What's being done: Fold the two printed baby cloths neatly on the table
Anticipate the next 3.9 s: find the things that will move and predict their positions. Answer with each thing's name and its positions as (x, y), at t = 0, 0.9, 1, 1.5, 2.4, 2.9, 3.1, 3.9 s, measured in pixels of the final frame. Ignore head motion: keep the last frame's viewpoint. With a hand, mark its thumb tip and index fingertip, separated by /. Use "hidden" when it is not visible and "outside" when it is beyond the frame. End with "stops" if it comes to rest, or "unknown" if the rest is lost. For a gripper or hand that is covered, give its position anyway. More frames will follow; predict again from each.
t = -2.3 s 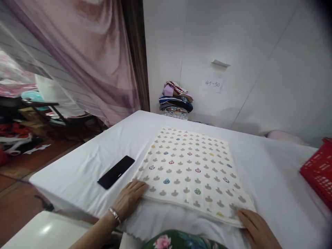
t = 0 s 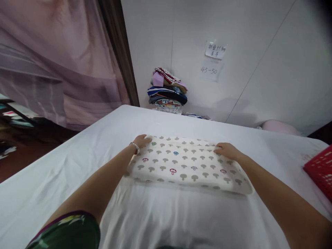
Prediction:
cream mushroom-print baby cloth: (187, 163) (186, 157) stops
left hand: (152, 140)/(151, 140) (151, 133)/(150, 133) (153, 133)/(151, 133) (153, 133)/(153, 134) (151, 136)/(148, 132) (171, 145)/(167, 137) (162, 147)/(160, 139) (155, 172)/(159, 158)
right hand: (215, 150)/(215, 149) (223, 144)/(224, 144) (222, 144)/(223, 144) (220, 142)/(222, 142) (220, 143)/(223, 139) (199, 147)/(199, 139) (206, 152)/(207, 144) (250, 171)/(246, 171)

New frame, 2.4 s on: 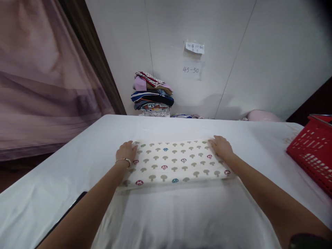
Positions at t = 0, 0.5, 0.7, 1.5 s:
left hand: (138, 145)/(135, 142) (161, 152)/(156, 144) (150, 156)/(148, 147) (145, 185)/(148, 169)
right hand: (210, 141)/(212, 137) (190, 148)/(190, 140) (197, 154)/(198, 144) (241, 166)/(237, 165)

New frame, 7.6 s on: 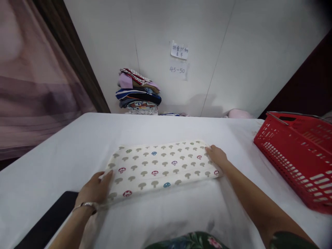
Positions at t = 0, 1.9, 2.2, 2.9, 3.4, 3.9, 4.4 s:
left hand: (110, 172)/(104, 174) (121, 149)/(117, 154) (117, 153)/(114, 155) (133, 160)/(126, 151) (135, 162)/(128, 153) (129, 180)/(124, 167) (124, 193)/(122, 176)
right hand: (206, 147)/(209, 150) (197, 142)/(199, 145) (196, 142)/(199, 145) (188, 150)/(187, 142) (190, 148)/(191, 141) (199, 157)/(199, 150) (202, 170)/(199, 159)

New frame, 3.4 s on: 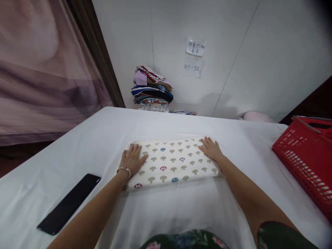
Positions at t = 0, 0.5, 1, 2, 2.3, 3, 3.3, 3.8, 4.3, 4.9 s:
cream mushroom-print baby cloth: (173, 162) (173, 162) (173, 162) (173, 162) (173, 162) (177, 183) (176, 183) (176, 183) (175, 183) (173, 185)
left hand: (146, 156)/(140, 147) (140, 171)/(136, 158) (135, 182)/(134, 166) (117, 215)/(133, 195) (128, 197)/(133, 185) (145, 161)/(145, 162) (142, 158)/(143, 159) (144, 158)/(144, 157) (143, 159)/(138, 163) (142, 159)/(135, 160)
right hand: (200, 148)/(201, 140) (209, 158)/(209, 151) (211, 171)/(208, 160) (202, 197)/(186, 189) (193, 205)/(183, 191) (179, 157)/(177, 156) (179, 154)/(178, 156) (178, 155)/(176, 154) (177, 154)/(176, 153) (205, 147)/(208, 145)

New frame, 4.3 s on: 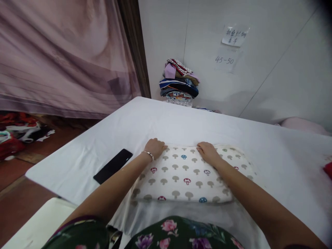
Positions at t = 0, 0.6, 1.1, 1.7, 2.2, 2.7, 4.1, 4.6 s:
cream mushroom-print baby cloth: (195, 174) (191, 175) (191, 174) (193, 170) (195, 155) (199, 155) stops
left hand: (167, 146)/(162, 148) (166, 146)/(159, 145) (166, 143)/(159, 143) (168, 137)/(162, 140) (172, 131)/(167, 131) (171, 152)/(171, 142) (163, 159)/(162, 149) (160, 149)/(158, 143)
right hand: (198, 148)/(197, 147) (229, 148)/(232, 146) (233, 147)/(236, 147) (240, 142)/(240, 138) (237, 139)/(240, 135) (231, 155)/(231, 146) (226, 142)/(229, 137) (211, 148)/(211, 140)

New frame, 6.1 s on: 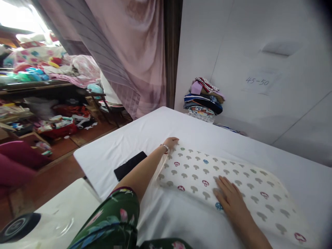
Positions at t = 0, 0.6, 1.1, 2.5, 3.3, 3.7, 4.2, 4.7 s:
left hand: (178, 142)/(179, 141) (175, 144)/(178, 143) (177, 142)/(179, 142) (177, 145)/(180, 143) (182, 143)/(180, 144) (190, 155)/(190, 147) (189, 158)/(188, 149) (189, 158)/(188, 148)
right hand: (216, 192)/(215, 181) (216, 192)/(215, 181) (216, 192)/(215, 181) (216, 192)/(215, 181) (216, 190)/(215, 180) (217, 189)/(214, 178) (249, 170)/(254, 164) (250, 177)/(252, 170)

